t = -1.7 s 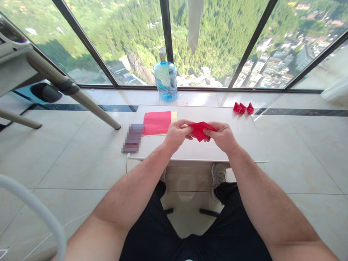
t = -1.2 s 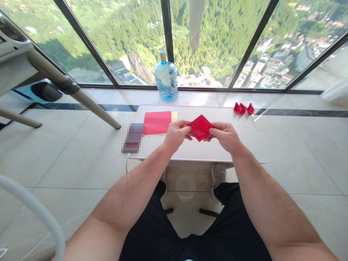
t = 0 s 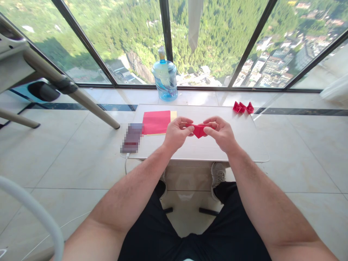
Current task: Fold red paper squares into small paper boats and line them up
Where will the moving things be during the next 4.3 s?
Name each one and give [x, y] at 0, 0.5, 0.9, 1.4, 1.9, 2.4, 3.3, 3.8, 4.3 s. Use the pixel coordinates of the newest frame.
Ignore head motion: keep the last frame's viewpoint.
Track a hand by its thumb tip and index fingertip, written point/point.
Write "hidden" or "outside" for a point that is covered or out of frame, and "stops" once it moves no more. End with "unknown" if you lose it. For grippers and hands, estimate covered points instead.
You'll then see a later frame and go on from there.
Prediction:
folded red paper: [199, 131] [199, 132] [198, 132] [198, 129] [199, 131] [200, 133] [200, 132] [201, 133] [198, 122]
left hand: [197, 127]/[192, 123] [199, 128]/[194, 127] [198, 127]/[192, 129] [196, 127]/[192, 127] [201, 131]/[198, 131] [201, 132]/[198, 131] [200, 132]/[198, 131] [198, 131]/[202, 131] [202, 134]/[197, 124]

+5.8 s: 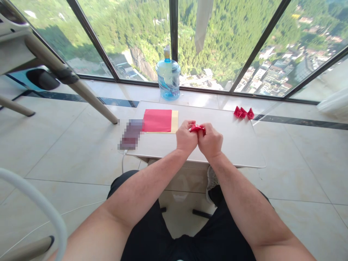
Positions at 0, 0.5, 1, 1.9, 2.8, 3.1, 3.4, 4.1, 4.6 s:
folded red paper: [197, 129] [201, 127] [205, 126] [206, 127] [199, 125] [200, 125] [200, 128] [202, 130] [196, 129]
left hand: [196, 130]/[196, 124] [199, 130]/[201, 119] [202, 125]/[204, 116] [206, 123]/[204, 125] [203, 129]/[199, 127] [203, 133]/[200, 129] [203, 136]/[201, 132] [205, 136]/[203, 134] [196, 125]/[194, 126]
right hand: [201, 129]/[200, 129] [202, 128]/[204, 124] [205, 126]/[210, 124] [205, 125]/[207, 125] [202, 125]/[202, 126] [202, 125]/[203, 126] [204, 124]/[202, 126] [205, 123]/[205, 126] [199, 129]/[203, 132]

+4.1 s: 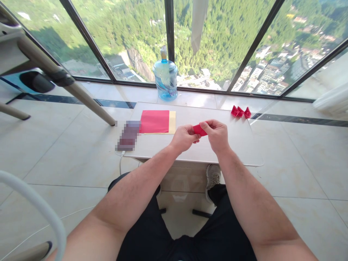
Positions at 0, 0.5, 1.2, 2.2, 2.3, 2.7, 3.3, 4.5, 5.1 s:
left hand: [203, 136]/[201, 134] [193, 126]/[191, 127] [193, 129]/[191, 121] [195, 131]/[194, 127] [195, 131]/[195, 127] [193, 131]/[194, 127] [193, 129]/[192, 126] [194, 126]/[188, 121] [198, 129]/[192, 124]
right hand: [202, 123]/[202, 126] [196, 129]/[200, 132] [196, 127]/[199, 121] [197, 128]/[197, 129] [198, 128]/[197, 129] [197, 128]/[197, 129] [200, 129]/[196, 127] [199, 126]/[198, 122] [198, 126]/[198, 130]

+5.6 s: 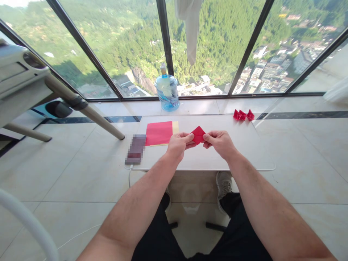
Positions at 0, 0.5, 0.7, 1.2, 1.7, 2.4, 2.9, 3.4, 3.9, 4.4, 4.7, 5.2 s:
left hand: [196, 133]/[193, 137] [195, 133]/[195, 135] [199, 138]/[200, 133] [199, 139]/[196, 138] [196, 138]/[194, 135] [198, 137]/[194, 134] [198, 138]/[197, 138] [199, 138]/[196, 141] [197, 138]/[197, 139] [204, 144]/[200, 138] [202, 142]/[201, 137] [200, 142]/[202, 137]
right hand: [202, 134]/[202, 141] [198, 133]/[199, 133] [200, 133]/[199, 133] [199, 137]/[200, 140] [201, 139]/[198, 135] [203, 136]/[200, 132] [200, 138]/[199, 137] [199, 139]/[199, 139] [202, 137]/[202, 138] [198, 140]/[199, 134] [198, 139]/[200, 136] [200, 139]/[200, 137]

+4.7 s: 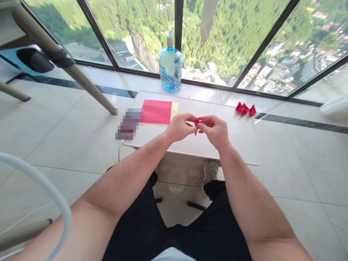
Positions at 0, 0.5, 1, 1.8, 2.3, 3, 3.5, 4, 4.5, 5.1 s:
left hand: [200, 128]/[200, 123] [198, 128]/[201, 122] [202, 125]/[203, 119] [196, 126]/[200, 121] [197, 125]/[199, 118] [202, 125]/[200, 117] [198, 126]/[203, 117] [202, 122]/[199, 114] [202, 121]/[197, 113] [203, 126]/[201, 120]

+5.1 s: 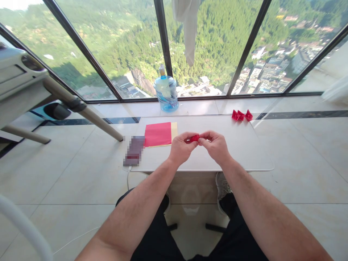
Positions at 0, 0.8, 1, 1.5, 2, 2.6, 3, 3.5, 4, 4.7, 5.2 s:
folded red paper: [195, 138] [194, 139] [195, 135] [196, 138] [195, 138] [193, 141] [193, 142] [194, 145] [198, 138] [195, 138] [191, 141]
left hand: [202, 141]/[199, 136] [202, 141]/[197, 139] [198, 138]/[193, 132] [198, 140]/[197, 134] [193, 139]/[193, 134] [194, 140]/[188, 139] [194, 140]/[191, 139] [199, 140]/[197, 138] [199, 139]/[193, 131] [196, 137]/[192, 133] [190, 142]/[191, 135]
right hand: [198, 139]/[198, 138] [198, 137]/[199, 139] [199, 135]/[198, 138] [198, 138]/[198, 135] [194, 141]/[197, 140] [194, 143]/[192, 143] [199, 143]/[193, 142] [196, 143]/[197, 140] [200, 134]/[204, 135] [197, 139]/[195, 136] [196, 141]/[192, 140]

